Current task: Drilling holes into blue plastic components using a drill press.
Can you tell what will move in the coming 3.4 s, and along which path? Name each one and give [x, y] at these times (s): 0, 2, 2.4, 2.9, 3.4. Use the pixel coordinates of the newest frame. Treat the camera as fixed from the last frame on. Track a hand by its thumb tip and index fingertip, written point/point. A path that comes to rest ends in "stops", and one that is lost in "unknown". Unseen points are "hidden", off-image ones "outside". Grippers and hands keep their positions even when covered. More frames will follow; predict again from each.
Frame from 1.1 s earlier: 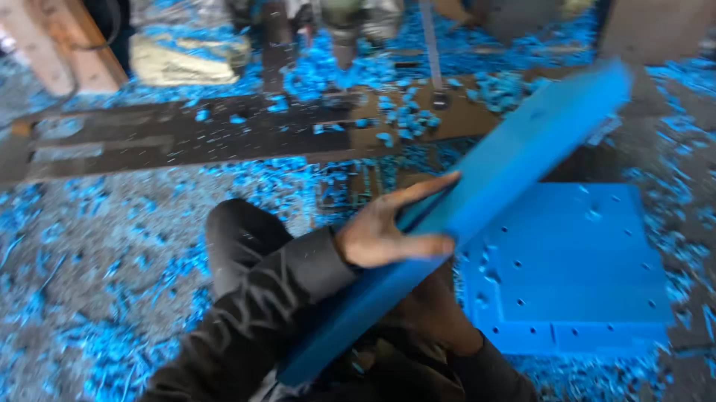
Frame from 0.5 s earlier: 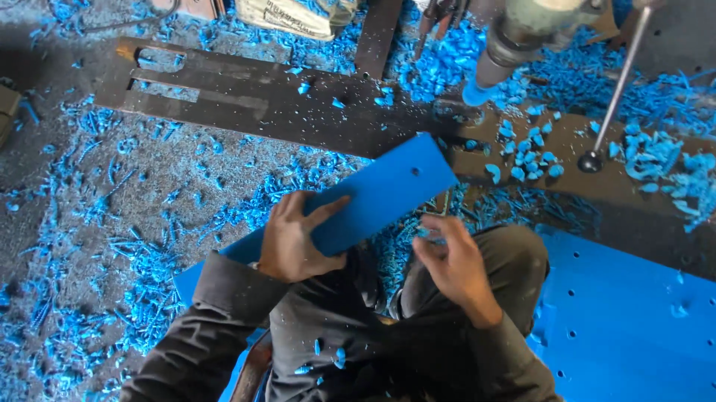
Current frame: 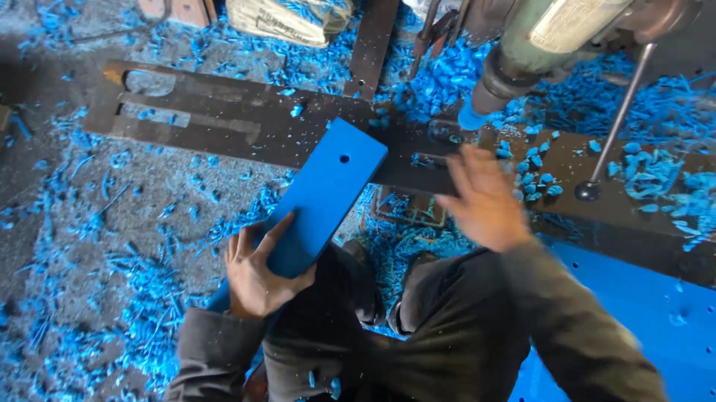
long blue plastic bar: [296, 232] [353, 216] [357, 216] [393, 183] [388, 181]
drill press feed lever with black knob: [619, 117] [619, 117] [607, 88] [616, 84] [595, 70]
left hand: [310, 269]/[288, 214] [380, 254]/[376, 182] [389, 249]/[386, 181] [429, 214]/[419, 150] [448, 190]/[439, 130]

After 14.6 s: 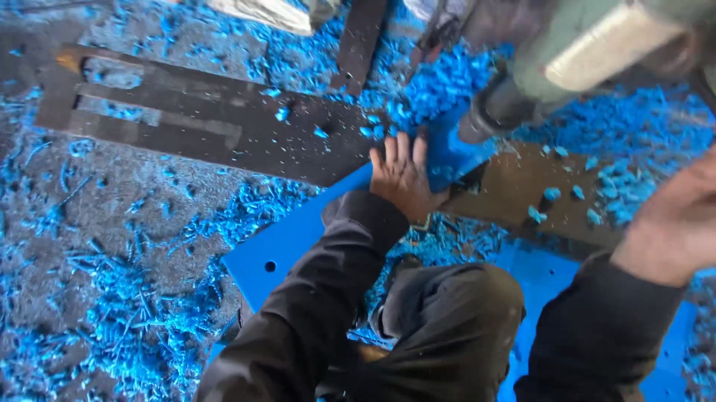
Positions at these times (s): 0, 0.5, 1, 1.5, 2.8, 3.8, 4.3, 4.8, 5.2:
long blue plastic bar: [356, 201] [359, 195] [360, 188] [355, 212] [349, 362] [393, 232] [475, 306] [360, 260] [352, 250]
left hand: [448, 186]/[422, 125] [453, 187]/[425, 120] [452, 185]/[423, 115] [447, 206]/[420, 135] outside/[440, 353] [366, 310]/[321, 248] [485, 361]/[482, 285] [397, 287]/[411, 216] [394, 275]/[405, 201]

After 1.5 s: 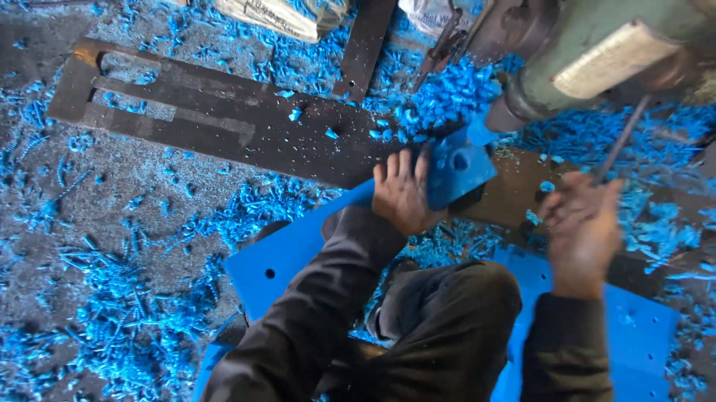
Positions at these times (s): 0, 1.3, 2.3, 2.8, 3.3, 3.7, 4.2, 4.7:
long blue plastic bar: [360, 212] [353, 350] [405, 211] [475, 297] [364, 257] [358, 244] [364, 231] [402, 183]
drill press feed lever with black knob: [621, 143] [623, 132] [623, 132] [623, 132] [623, 132] [623, 132] [623, 132] [630, 92]
left hand: [447, 209]/[423, 141] outside/[442, 341] [377, 285]/[338, 225] [487, 338]/[484, 263] [400, 282]/[414, 214] [397, 271]/[409, 199] [405, 250]/[413, 181] [452, 204]/[450, 133]
right hand: [613, 185]/[566, 186] [526, 319]/[554, 303] [394, 284]/[411, 259] [403, 303]/[415, 272] [354, 297]/[346, 289] outside [658, 46]/[648, 27] [630, 105]/[592, 120]

